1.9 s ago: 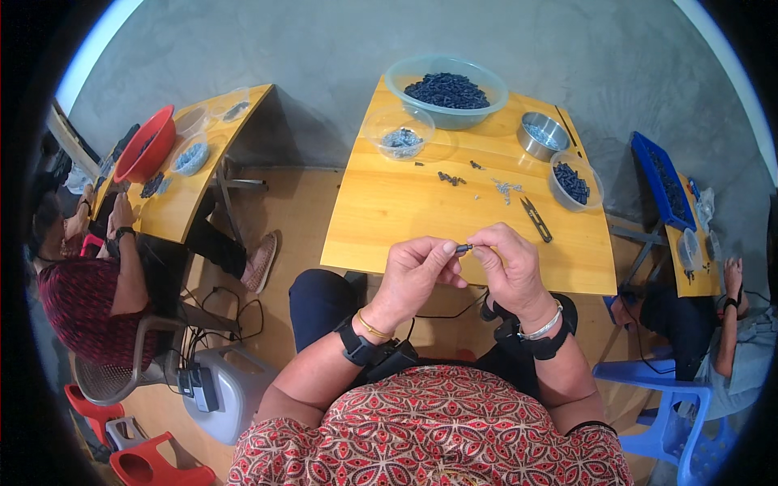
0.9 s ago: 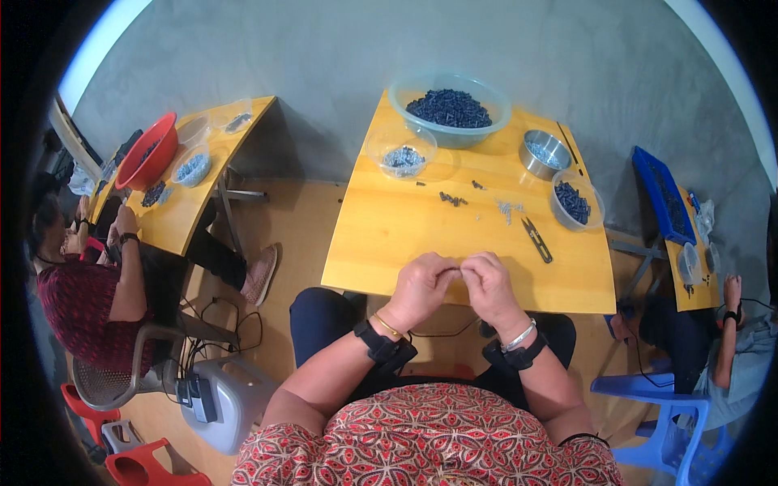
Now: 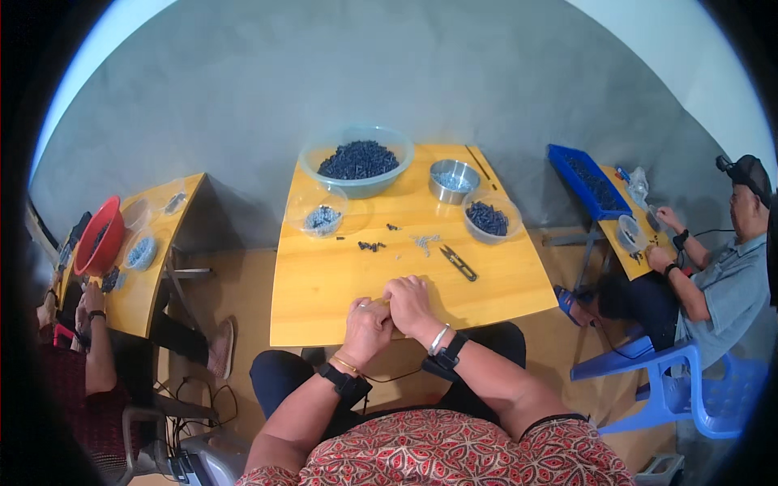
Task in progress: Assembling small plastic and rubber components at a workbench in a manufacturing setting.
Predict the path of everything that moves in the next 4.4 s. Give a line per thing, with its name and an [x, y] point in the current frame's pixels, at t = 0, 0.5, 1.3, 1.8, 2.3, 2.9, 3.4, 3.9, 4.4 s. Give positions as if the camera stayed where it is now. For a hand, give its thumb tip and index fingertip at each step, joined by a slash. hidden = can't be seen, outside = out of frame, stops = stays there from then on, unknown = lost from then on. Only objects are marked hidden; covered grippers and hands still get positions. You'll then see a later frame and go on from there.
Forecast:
small dark plastic sleeve: [340, 238] [340, 238] [340, 238] [340, 238] [340, 238] [340, 238] [340, 238] [347, 256] hidden
left hand: [387, 321]/[386, 322] [405, 308]/[412, 316] [365, 299]/[372, 296] [365, 301]/[373, 296] [366, 300]/[374, 295] [368, 300]/[376, 295] [365, 300]/[373, 295] [355, 296]/[360, 283] [358, 295]/[363, 285]
right hand: [389, 296]/[388, 298] [419, 317]/[414, 308] [406, 235]/[406, 231] [406, 239]/[404, 234] [401, 258]/[403, 256] [380, 199]/[379, 195] [352, 235]/[353, 235] [354, 260]/[356, 258] [430, 258]/[430, 254]

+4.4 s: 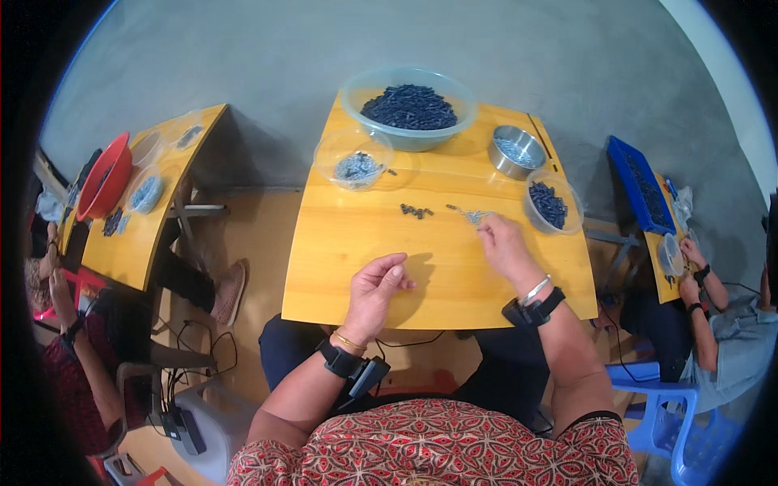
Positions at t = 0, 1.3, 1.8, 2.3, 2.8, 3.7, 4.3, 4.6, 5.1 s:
dark blue connector body: hidden [403, 276] [404, 272] [406, 272] [403, 261] [426, 340] [424, 343] [428, 340] [436, 360]
tiny light blue rubber insert: hidden hidden hidden hidden [468, 210] [474, 345] [447, 350] [437, 348] [442, 360]
left hand: [395, 271]/[403, 258] [396, 276]/[405, 275] [398, 278]/[407, 276] [401, 280]/[409, 276] [399, 267]/[408, 265] [416, 356]/[437, 337] [408, 356]/[421, 336] [413, 352]/[424, 335] [425, 366]/[436, 355]
right hand: [482, 237]/[483, 233] [430, 275]/[432, 268] [469, 206]/[472, 207] [459, 208]/[461, 210] [470, 209]/[468, 212] [483, 350]/[479, 338] [447, 349]/[454, 349] [444, 350]/[448, 351] [449, 369]/[450, 368]

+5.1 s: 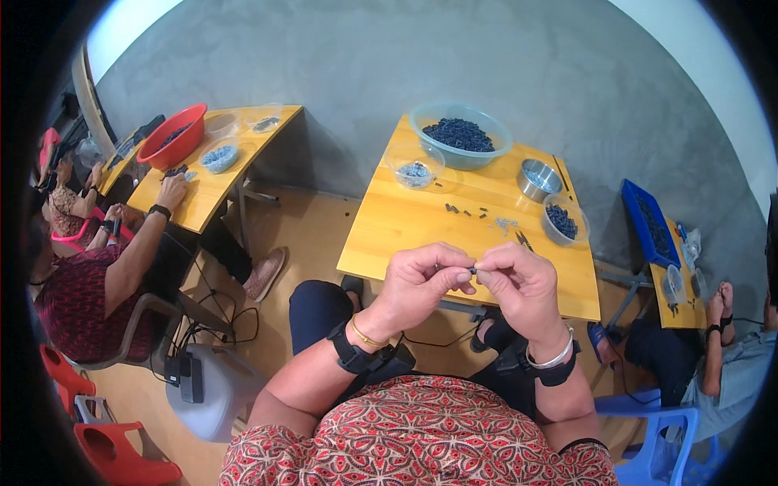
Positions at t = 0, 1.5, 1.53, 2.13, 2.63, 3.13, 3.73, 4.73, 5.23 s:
dark blue connector body: [472, 270] [434, 259] [433, 259] [451, 253] [458, 268] [457, 275] [460, 274] stops
small dark blue plastic plug: [467, 213] [463, 216] [464, 216] [482, 239] [468, 268] [463, 276] hidden [466, 269] hidden
left hand: [463, 276]/[471, 269] [427, 262]/[433, 259] [428, 262]/[433, 259] [441, 256]/[449, 252] [446, 270]/[457, 265] [448, 278]/[455, 277] [455, 276]/[459, 279] [455, 268]/[461, 263] [459, 278]/[461, 273]
right hand: [480, 277]/[481, 271] [469, 213]/[470, 209] [467, 215]/[470, 211] [491, 238]/[488, 236] [475, 272]/[476, 268] [470, 281]/[471, 278] [470, 284]/[469, 284] [469, 273]/[472, 269] [467, 278]/[468, 275]

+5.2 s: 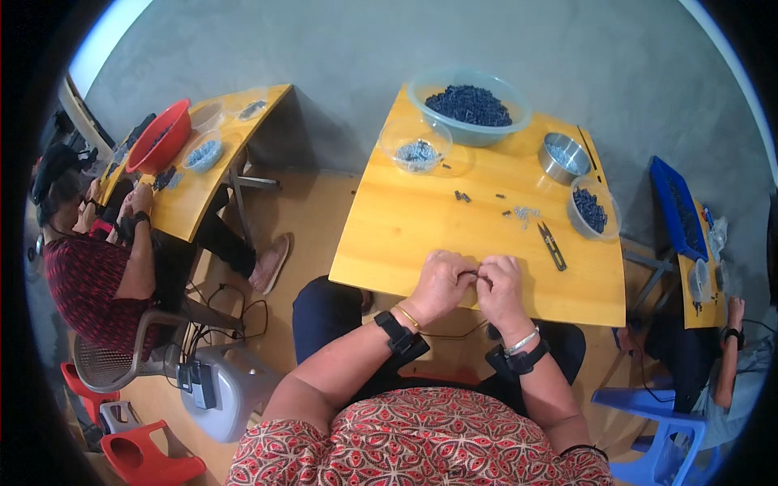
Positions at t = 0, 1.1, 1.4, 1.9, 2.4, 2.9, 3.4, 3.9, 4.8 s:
dark blue connector body: [474, 273] hidden hidden hidden hidden [488, 295] [498, 317] [497, 314] [498, 303]
small dark blue plastic plug: hidden hidden hidden hidden hidden hidden [508, 314] [506, 308] [504, 297]
left hand: [469, 279]/[472, 274] [466, 281]/[465, 283] [463, 283]/[461, 284] [463, 282]/[460, 284] [468, 276]/[463, 278] [477, 288]/[483, 292] [481, 318]/[487, 326] [482, 323]/[495, 320] [481, 308]/[496, 310]
right hand: [479, 279]/[480, 277] [474, 248]/[472, 252] [471, 249]/[471, 255] [468, 249]/[470, 255] [482, 242]/[480, 246] [490, 308]/[500, 297] [517, 316]/[518, 312] [512, 310]/[511, 305] [507, 299]/[507, 294]

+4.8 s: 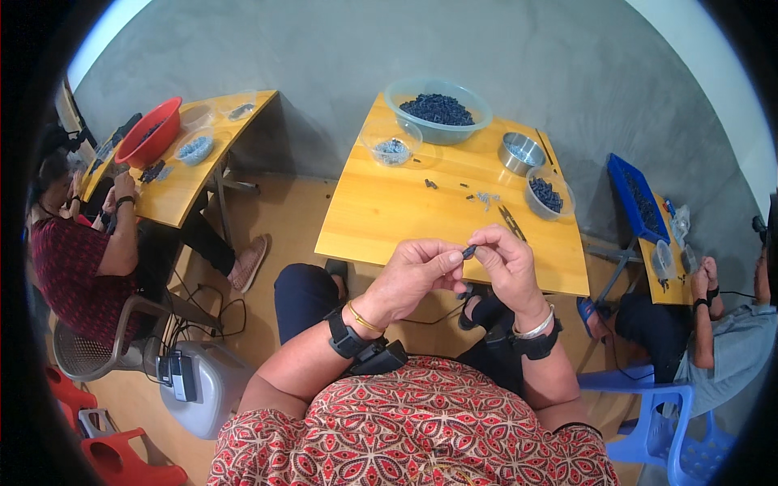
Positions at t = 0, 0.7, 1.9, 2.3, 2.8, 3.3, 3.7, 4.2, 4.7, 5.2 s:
dark blue connector body: [467, 254] hidden hidden hidden [446, 233] [457, 239] [459, 243] [463, 241] [462, 241] [447, 229]
small dark blue plastic plug: [472, 248] hidden hidden hidden hidden [463, 237] [466, 241] [470, 238] [465, 238] [450, 223]
left hand: [453, 256]/[466, 261] [442, 247]/[444, 243] [440, 261]/[440, 262] [440, 257]/[439, 259] [441, 235]/[439, 244] [444, 240]/[449, 247] [449, 248]/[454, 252] [451, 244]/[458, 249] [452, 246]/[460, 247] [439, 233]/[453, 236]
right hand: [474, 250]/[474, 246] [451, 251]/[452, 246] [447, 232]/[444, 233] [445, 229]/[444, 234] [454, 239]/[454, 232] [466, 242]/[466, 235] [474, 242]/[470, 236] [474, 243]/[471, 234] [469, 237]/[468, 235] [510, 237]/[518, 232]

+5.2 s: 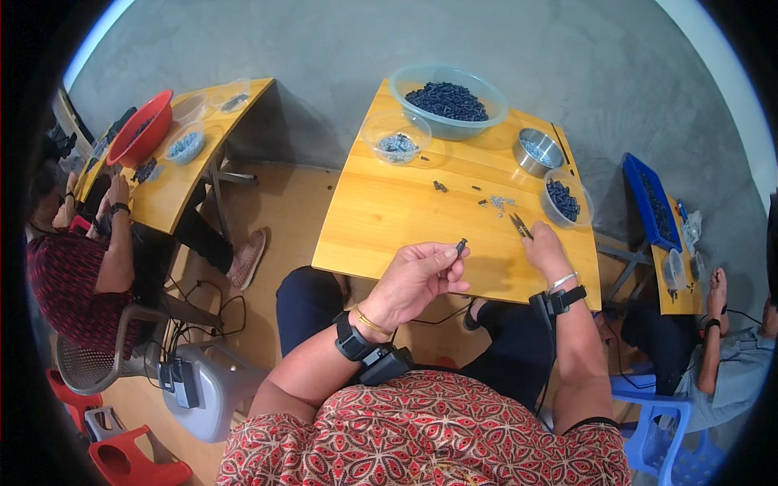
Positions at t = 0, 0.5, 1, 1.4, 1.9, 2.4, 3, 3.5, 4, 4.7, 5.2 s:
black thread snips: [524, 231] [552, 261] [503, 287] [500, 288] [497, 286] [490, 282] [490, 286] [490, 275] [519, 252] [535, 248] [535, 248]
dark blue connector body: [459, 248] [460, 251] [464, 258] [466, 261] [466, 264] [473, 266] [477, 265] [476, 256] [458, 246] [456, 257] [457, 253]
small dark blue plastic plug: [463, 242] [464, 246] [468, 253] [470, 255] [472, 259] [479, 263] [481, 264] [480, 254] [462, 242] [461, 253] hidden
left hand: [450, 253]/[465, 256] [449, 258]/[463, 259] [452, 270]/[464, 264] [455, 271]/[464, 267] [460, 276]/[467, 269] [461, 274]/[469, 263] [473, 276]/[479, 273] [467, 267]/[474, 257] [448, 257]/[460, 256] [444, 265]/[454, 265] [448, 254]/[454, 247]
right hand: [523, 244]/[532, 238] [550, 254]/[541, 241] [498, 296]/[494, 265] [495, 297]/[486, 266] [498, 300]/[485, 267] [494, 300]/[484, 253] [497, 301]/[490, 259] [494, 290]/[493, 248] [513, 260]/[515, 229] [475, 250]/[473, 239] [459, 257]/[458, 252]

